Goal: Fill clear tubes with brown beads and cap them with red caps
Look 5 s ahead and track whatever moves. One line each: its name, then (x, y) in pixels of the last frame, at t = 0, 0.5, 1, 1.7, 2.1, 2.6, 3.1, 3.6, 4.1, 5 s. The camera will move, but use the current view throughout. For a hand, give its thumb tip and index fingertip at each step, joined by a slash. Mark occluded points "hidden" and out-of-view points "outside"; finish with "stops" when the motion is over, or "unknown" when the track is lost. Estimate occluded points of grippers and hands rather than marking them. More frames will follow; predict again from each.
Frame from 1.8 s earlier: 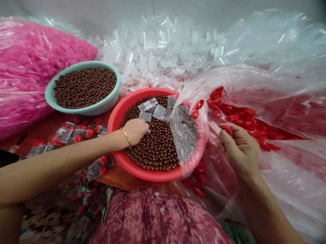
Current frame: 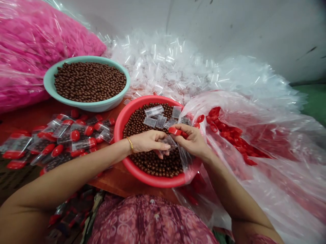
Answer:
clear plastic tube: (168, 141) (165, 136) (164, 135) (165, 143) (164, 150) (162, 145) hidden hidden hidden hidden
red cap: (173, 130) (171, 128) (170, 130) (171, 142) (168, 149) (168, 144) hidden hidden hidden hidden
clear plastic tube: (150, 122) (150, 122) (150, 122) (150, 122) (150, 122) (150, 122) (150, 122) (151, 125) (156, 127) (167, 132)
red cap: hidden hidden hidden hidden hidden hidden hidden (207, 124) (213, 129) (179, 126)
left hand: (174, 151)/(170, 147) (170, 143)/(169, 139) (170, 143)/(171, 137) (166, 150)/(165, 147) (164, 155)/(164, 148) (162, 149)/(160, 147) unknown
right hand: (171, 134)/(168, 131) (174, 132)/(170, 129) (173, 135)/(165, 127) (177, 132)/(163, 132) (168, 122)/(154, 114) (185, 113)/(156, 115) (206, 120)/(202, 118) (203, 125)/(206, 123) (205, 130)/(205, 131) (181, 130)/(173, 124)

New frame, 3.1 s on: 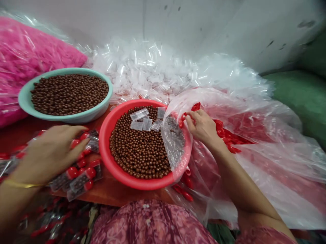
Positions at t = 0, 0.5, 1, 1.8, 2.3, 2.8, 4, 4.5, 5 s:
clear plastic tube: (137, 125) (139, 129) (142, 131) (150, 135) (151, 142) (149, 138) hidden hidden hidden
red cap: hidden (191, 121) (193, 126) (161, 127) (155, 137) (154, 135) hidden hidden hidden
clear plastic tube: (147, 124) (147, 124) (147, 124) (147, 124) (147, 124) (147, 124) (147, 124) (136, 130) (142, 131)
red cap: hidden hidden hidden hidden hidden hidden hidden (201, 131) (193, 130)
right hand: (188, 117)/(186, 116) (187, 123)/(190, 120) (186, 128)/(187, 128) (162, 131)/(156, 126) (159, 144)/(150, 132) (155, 140)/(149, 133) (196, 120)/(198, 119) (203, 135)/(204, 131) (197, 141)/(190, 137)

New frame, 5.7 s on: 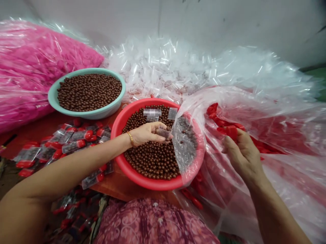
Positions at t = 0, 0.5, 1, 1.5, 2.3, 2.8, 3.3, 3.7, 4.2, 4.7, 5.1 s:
clear plastic tube: (164, 133) (160, 130) (161, 131) (160, 131) (160, 136) (162, 136) (163, 137) (163, 150) hidden hidden hidden
red cap: (194, 128) (180, 124) (173, 127) (174, 126) (163, 132) (164, 132) (164, 136) (167, 149) hidden hidden hidden
left hand: (167, 143)/(167, 132) (166, 140)/(166, 133) (167, 141)/(166, 135) (165, 143)/(165, 134) (160, 143)/(160, 141) (160, 142)/(161, 140) (163, 146)/(162, 142) (163, 154)/(162, 147) unknown

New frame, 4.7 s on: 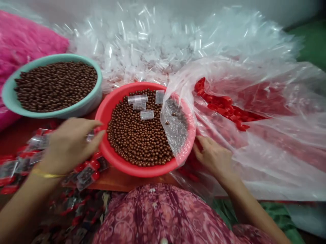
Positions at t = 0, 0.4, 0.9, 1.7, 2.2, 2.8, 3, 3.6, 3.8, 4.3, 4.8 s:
clear plastic tube: (147, 115) (147, 115) (132, 122) (148, 116) (153, 121) (155, 123) (150, 117) (148, 114) (148, 116) (146, 113) (141, 110)
red cap: hidden (201, 131) (200, 131) (215, 126) (153, 114) (162, 103) (163, 99) (158, 125) (158, 130) (155, 101) (155, 123)
left hand: (112, 131)/(111, 126) (149, 112)/(148, 130) (131, 124)/(131, 126) (153, 123)/(155, 116) (156, 128)/(156, 125) (157, 132)/(157, 127) (156, 127)/(154, 122) (151, 119)/(150, 117) (152, 119)/(151, 117) (153, 123)/(149, 119) (120, 90)/(147, 108)
right hand: (195, 141)/(196, 139) (207, 136)/(205, 131) (207, 137)/(204, 130) (217, 128)/(210, 129) (158, 120)/(147, 112) (159, 105)/(159, 103) (154, 107)/(155, 105) (156, 128)/(156, 121) (156, 120)/(157, 122) (159, 106)/(153, 98) (152, 128)/(153, 125)

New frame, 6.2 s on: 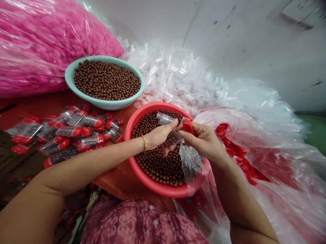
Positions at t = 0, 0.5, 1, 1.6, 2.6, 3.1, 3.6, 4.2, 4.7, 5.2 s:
clear plastic tube: (173, 137) (165, 125) (163, 123) (165, 126) (175, 132) (174, 138) (179, 137) (175, 152) hidden hidden
red cap: (187, 126) (168, 147) (164, 151) (180, 112) (181, 128) (179, 136) (185, 136) (179, 153) hidden hidden
left hand: (178, 118)/(176, 142) (166, 111)/(180, 121) (160, 108)/(169, 122) (165, 113)/(174, 126) (173, 145)/(174, 143) (172, 148)/(171, 148) (177, 147)/(176, 146) (174, 159)/(172, 157) unknown
right hand: (178, 132)/(179, 137) (170, 150)/(170, 152) (167, 152)/(168, 154) (170, 118)/(172, 124) (184, 135)/(177, 124) (181, 142)/(173, 130) (209, 131)/(181, 128) (185, 126)/(167, 119) (237, 145)/(228, 140) (216, 150)/(212, 148)

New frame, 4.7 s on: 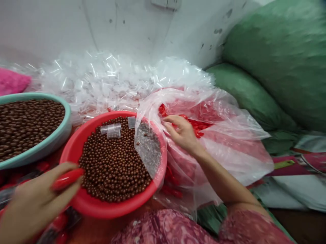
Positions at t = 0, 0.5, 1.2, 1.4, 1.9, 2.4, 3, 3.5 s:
clear plastic tube: (114, 134) (114, 134) (121, 132) (119, 136) (115, 155) (119, 153) (123, 147) (126, 142)
red cap: hidden (166, 133) (176, 140) (175, 145) (179, 143) stops
right hand: (165, 125)/(161, 123) (164, 133)/(163, 132) (170, 141)/(172, 140) (176, 147)/(178, 143) (180, 147)/(179, 141) (179, 147)/(180, 141) (180, 146)/(179, 139) (179, 144)/(182, 143)

